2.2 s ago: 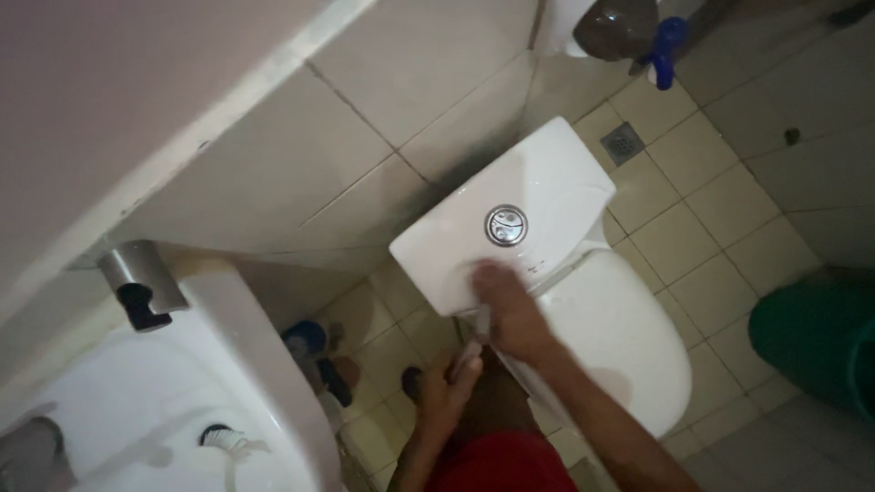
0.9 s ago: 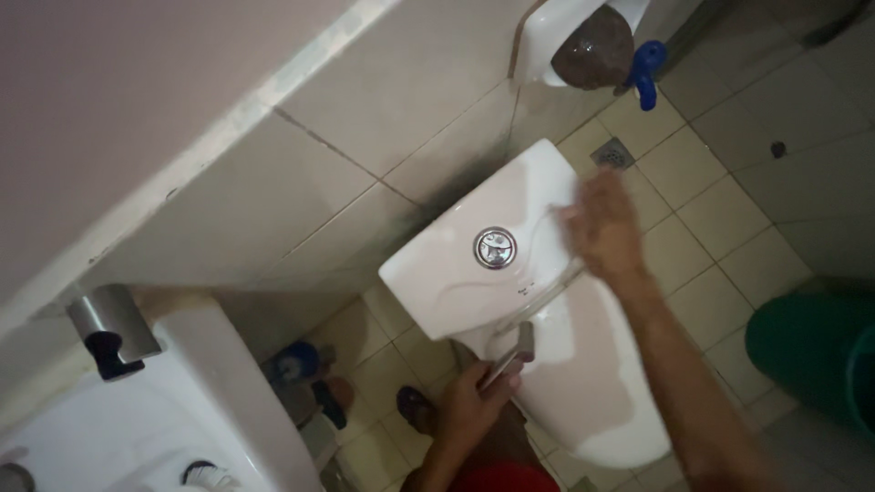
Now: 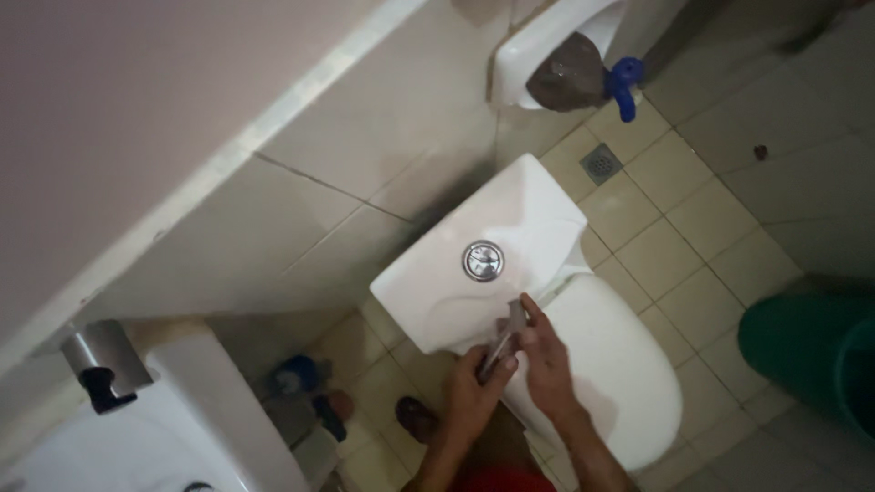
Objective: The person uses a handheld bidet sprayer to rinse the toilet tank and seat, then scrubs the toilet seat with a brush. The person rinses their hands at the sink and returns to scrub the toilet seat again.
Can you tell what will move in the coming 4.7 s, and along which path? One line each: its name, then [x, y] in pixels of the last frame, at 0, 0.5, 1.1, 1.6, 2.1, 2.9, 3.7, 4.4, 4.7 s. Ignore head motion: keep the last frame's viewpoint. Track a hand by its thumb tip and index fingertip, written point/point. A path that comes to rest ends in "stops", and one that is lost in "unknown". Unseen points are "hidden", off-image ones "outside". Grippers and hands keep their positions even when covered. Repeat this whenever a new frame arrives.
metal handheld bidet sprayer: [507, 332] [473, 344] [450, 313] [448, 283] [442, 281] [405, 320] [452, 288] [365, 350] [389, 334]
left hand: [512, 362]/[498, 356] [476, 393]/[465, 371] [467, 451]/[446, 408] [457, 481]/[440, 448] [457, 480]/[443, 455] [444, 467]/[437, 452] [450, 471]/[439, 447] stops
right hand: [529, 328]/[525, 299] [470, 353]/[463, 330] [451, 321]/[440, 312] [441, 295]/[442, 273] [435, 295]/[436, 274] [399, 336]/[400, 304] [443, 307]/[454, 273] [363, 372]/[371, 333] [383, 350]/[393, 316]

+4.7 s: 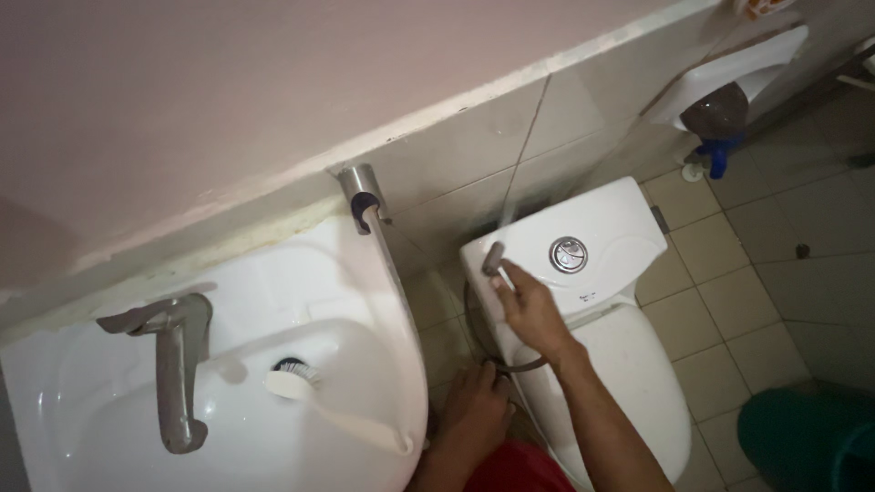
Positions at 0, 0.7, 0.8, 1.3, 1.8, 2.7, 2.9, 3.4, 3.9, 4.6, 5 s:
metal handheld bidet sprayer: [498, 271] [530, 254] [511, 261] [537, 248] [636, 228] [588, 269] [568, 276] [608, 261] [533, 287] [539, 302] [546, 293]
left hand: [511, 411]/[502, 388] [516, 403]/[506, 384] [517, 403]/[507, 385] [519, 405]/[511, 380] [531, 405]/[526, 378] [544, 403]/[540, 372] [545, 398]/[541, 371] [538, 394]/[534, 368] [532, 395]/[529, 373] [542, 381]/[534, 339] [546, 376]/[543, 341]
right hand: [495, 279]/[500, 259] [525, 265]/[527, 248] [508, 269]/[510, 253] [535, 258]/[541, 241] [627, 237]/[633, 217] [585, 281]/[589, 261] [566, 293]/[569, 270] [598, 273]/[608, 253] [532, 302]/[538, 272] [535, 319]/[538, 289] [541, 312]/[543, 280]

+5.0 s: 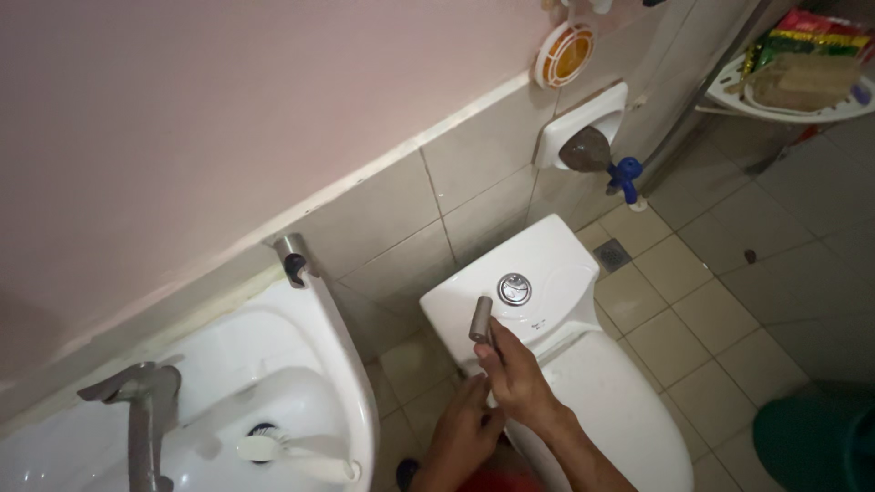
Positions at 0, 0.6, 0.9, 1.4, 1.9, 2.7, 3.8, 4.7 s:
metal handheld bidet sprayer: [484, 331] [484, 329] [487, 329] [500, 316] [511, 300] [496, 299] [501, 330] [453, 371]
left hand: [501, 410]/[493, 377] [500, 411]/[490, 378] [500, 402]/[491, 365] [498, 409]/[486, 377] [500, 420]/[491, 391] [497, 423]/[489, 395] [494, 442]/[487, 409] [467, 486]/[455, 453]
right hand: [480, 349]/[482, 320] [478, 346]/[481, 319] [476, 347]/[481, 319] [488, 334]/[492, 309] [499, 318]/[499, 303] [492, 319]/[491, 297] [491, 348]/[490, 331] [446, 389]/[449, 353]

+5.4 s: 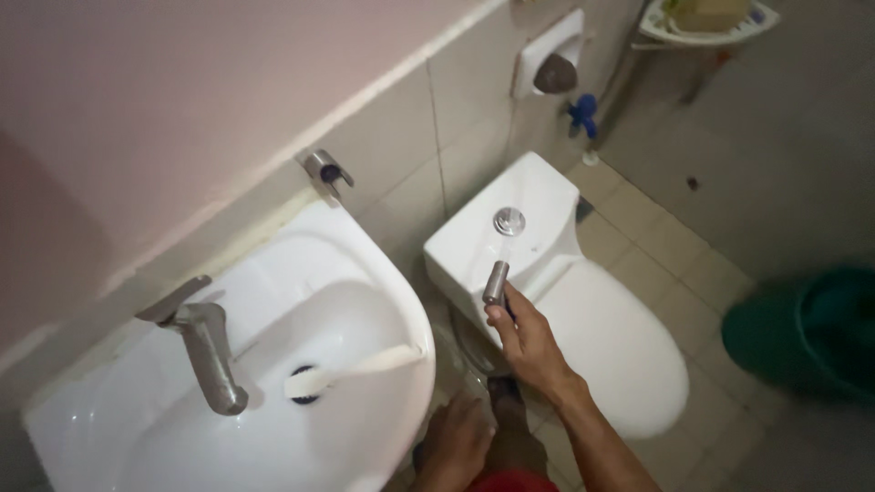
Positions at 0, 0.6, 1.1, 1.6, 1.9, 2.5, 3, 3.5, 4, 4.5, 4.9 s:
metal handheld bidet sprayer: [499, 295] [486, 295] [495, 264] [502, 242] [487, 231] [470, 231] [526, 221] [491, 300] [537, 251] [490, 290] [508, 297]
left hand: [491, 428]/[481, 399] [487, 435]/[479, 402] [510, 381]/[501, 346] [514, 358]/[499, 329] [505, 351]/[489, 325] [484, 344]/[467, 320] [484, 346]/[456, 317] [489, 346]/[456, 317] [489, 343]/[458, 317] stops
right hand: [492, 311]/[489, 286] [481, 311]/[481, 279] [492, 281]/[484, 253] [500, 259]/[490, 234] [487, 246]/[475, 223] [471, 246]/[459, 224] [526, 233]/[517, 219] [495, 311]/[491, 289] [537, 261]/[536, 248] [494, 299]/[490, 282] [510, 306]/[509, 291]

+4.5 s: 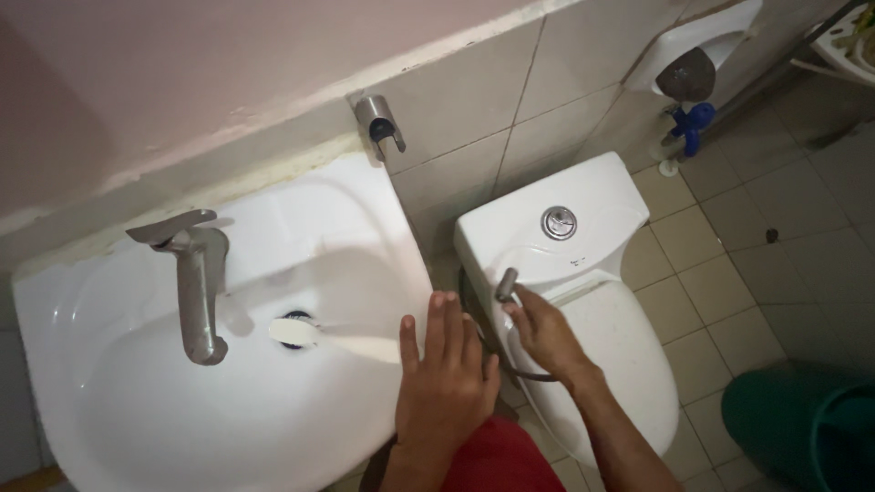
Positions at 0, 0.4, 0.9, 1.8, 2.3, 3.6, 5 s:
metal handheld bidet sprayer: [510, 294] [526, 305] [616, 265] [529, 336] [524, 313] [463, 236] [373, 47]
left hand: [493, 361]/[464, 321] [490, 355]/[462, 317] [490, 353]/[460, 316] [490, 353]/[455, 319] [480, 359]/[453, 328] [454, 395]/[412, 326] [455, 384]/[416, 325]
right hand: [510, 306]/[512, 284] [524, 317]/[529, 298] [608, 274]/[610, 259] [529, 356]/[527, 323] [523, 346]/[517, 289] [424, 277]/[434, 253] [328, 79]/[344, 42]

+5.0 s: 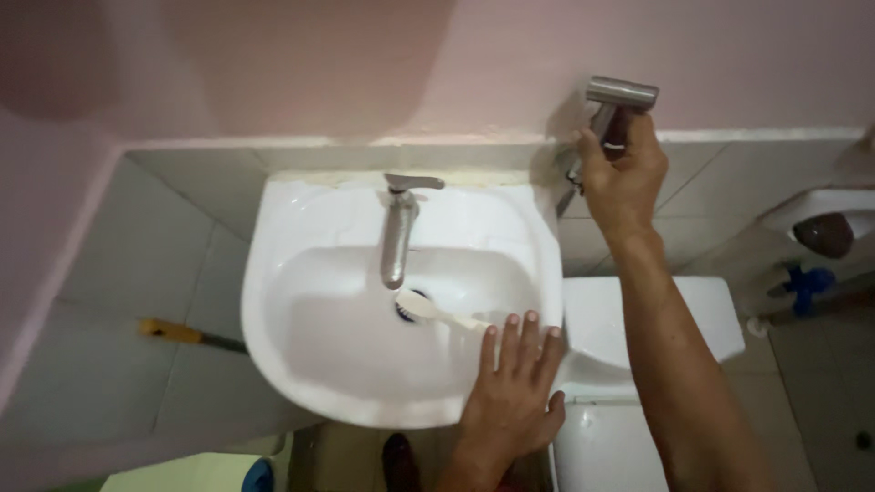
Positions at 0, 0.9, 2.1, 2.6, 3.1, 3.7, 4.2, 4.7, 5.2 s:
metal handheld bidet sprayer: [606, 120] [594, 142] stops
left hand: [557, 396]/[550, 330] [553, 389]/[547, 327] [553, 416]/[552, 340] [558, 414]/[545, 351] [548, 403]/[538, 342] [533, 401]/[535, 343] [548, 394]/[542, 340] [540, 396]/[539, 343] [545, 392]/[540, 349]
right hand: [578, 129]/[601, 110] [576, 302]/[602, 279] [549, 365]/[561, 346] [550, 362]/[554, 356] [546, 354]/[549, 350] [534, 346]/[541, 340] [543, 341]/[548, 338] [543, 344]/[546, 342] [549, 362]/[554, 355]

